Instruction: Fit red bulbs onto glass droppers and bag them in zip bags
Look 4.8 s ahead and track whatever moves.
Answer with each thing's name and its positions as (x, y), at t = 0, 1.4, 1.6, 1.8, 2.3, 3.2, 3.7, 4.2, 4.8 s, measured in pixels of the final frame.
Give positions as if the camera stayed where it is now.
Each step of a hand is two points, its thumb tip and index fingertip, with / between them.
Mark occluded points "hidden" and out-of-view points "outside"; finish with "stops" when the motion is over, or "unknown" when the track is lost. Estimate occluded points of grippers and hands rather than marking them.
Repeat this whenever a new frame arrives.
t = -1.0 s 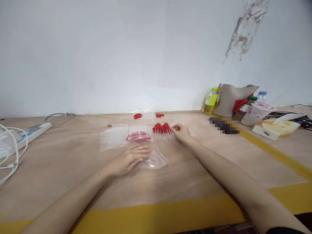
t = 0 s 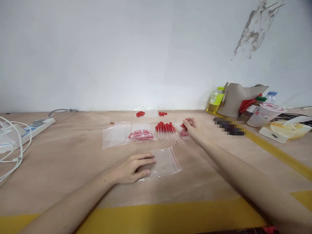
clear zip bag: (160, 164) (162, 160) stops
glass dropper with red bulb: (184, 131) (171, 158) (171, 160) (170, 160) (165, 161) (165, 165) stops
glass dropper with red bulb: hidden hidden hidden hidden hidden hidden (174, 131) (188, 127) (175, 154)
right hand: (182, 120)/(184, 121) (180, 157)/(181, 153) (182, 160)/(184, 155) (181, 157)/(183, 154) (177, 158)/(180, 158) (180, 151)/(182, 145) (170, 123)/(171, 123) (187, 116)/(188, 120) (184, 146)/(186, 146)

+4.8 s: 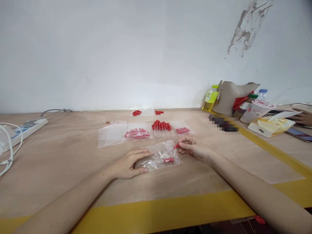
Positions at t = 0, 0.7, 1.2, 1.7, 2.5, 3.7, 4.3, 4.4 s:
glass dropper with red bulb: (171, 151) (161, 160) stops
glass dropper with red bulb: hidden hidden (172, 133) (175, 135) (183, 139) (160, 156) stops
right hand: (180, 143)/(182, 143) (175, 154)/(173, 155) (176, 133)/(177, 133) unknown

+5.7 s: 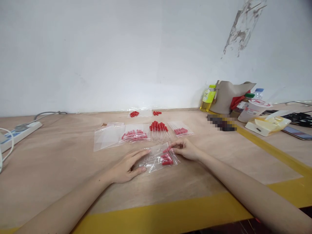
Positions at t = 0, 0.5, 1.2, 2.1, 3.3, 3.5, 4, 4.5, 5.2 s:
clear zip bag: (159, 157) (159, 158) (156, 158) (158, 160) (155, 161) (155, 161) (156, 160) (158, 159) (177, 127)
glass dropper with red bulb: hidden (169, 134) (167, 133) (181, 139) (163, 156) (165, 153) (157, 154) (157, 153) hidden
left hand: (145, 168)/(150, 151) (144, 168)/(151, 155) (145, 171)/(153, 157) (145, 171)/(152, 158) (145, 170)/(152, 153) (145, 170)/(152, 153) (145, 170)/(152, 154) (145, 170)/(152, 156) (112, 140)/(108, 139)
right hand: (170, 151)/(169, 150) (171, 148)/(170, 151) (165, 131)/(165, 129) (181, 137)/(189, 132) (172, 153)/(172, 149) (171, 151)/(172, 147) (170, 150)/(166, 149) (167, 151)/(171, 154) (180, 127)/(181, 128)

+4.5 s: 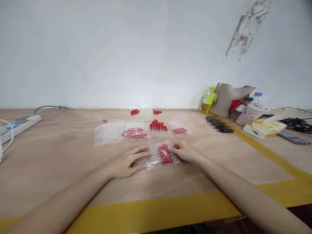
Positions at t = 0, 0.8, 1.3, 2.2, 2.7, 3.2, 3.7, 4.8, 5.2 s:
clear zip bag: (159, 155) (177, 125) stops
clear zip bag: (107, 134) (108, 131) (114, 123) (157, 157) (158, 156) (159, 154) stops
glass dropper with red bulb: hidden hidden (167, 133) (176, 135) (181, 137) (168, 148) (166, 148) (160, 156) (161, 159)
left hand: (144, 166)/(152, 154) (112, 136)/(108, 135) (112, 129)/(116, 124) (145, 166)/(152, 156) (147, 166)/(152, 156) (147, 165)/(152, 150) (147, 165)/(152, 149) (145, 164)/(151, 155) (144, 162)/(152, 158)
right hand: (166, 149)/(170, 152) (179, 127)/(181, 127) (185, 128)/(189, 125) unknown

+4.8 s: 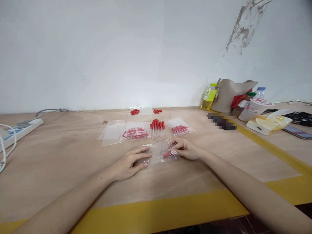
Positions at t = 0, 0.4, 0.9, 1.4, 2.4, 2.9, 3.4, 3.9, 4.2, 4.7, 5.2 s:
glass dropper with red bulb: hidden (165, 131) (166, 130) (180, 132) (161, 156) stops
glass dropper with red bulb: hidden hidden hidden hidden hidden hidden (165, 131) (186, 136) (176, 142) (168, 148) (169, 148)
right hand: (172, 152)/(168, 155) (175, 139)/(175, 141) (161, 124)/(163, 126) (183, 118)/(186, 116) (174, 155)/(172, 152) (174, 136)/(174, 135) (164, 130)/(165, 123) (187, 131)/(190, 124) (180, 138)/(182, 134) (175, 148)/(175, 143) (177, 144)/(177, 144)

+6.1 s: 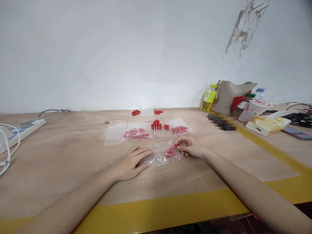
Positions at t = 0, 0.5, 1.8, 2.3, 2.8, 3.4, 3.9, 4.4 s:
glass dropper with red bulb: (168, 150) (162, 152) (162, 156) (162, 156) (162, 156) hidden hidden hidden
glass dropper with red bulb: (168, 133) (168, 133) (167, 131) (183, 136) (170, 148) (163, 150) (160, 153) (160, 153)
right hand: (176, 148)/(176, 146) (172, 145)/(170, 142) (163, 131)/(164, 128) (183, 130)/(187, 123) (177, 147)/(179, 145) (172, 147)/(175, 146) (175, 134)/(176, 134) (164, 124)/(169, 117)

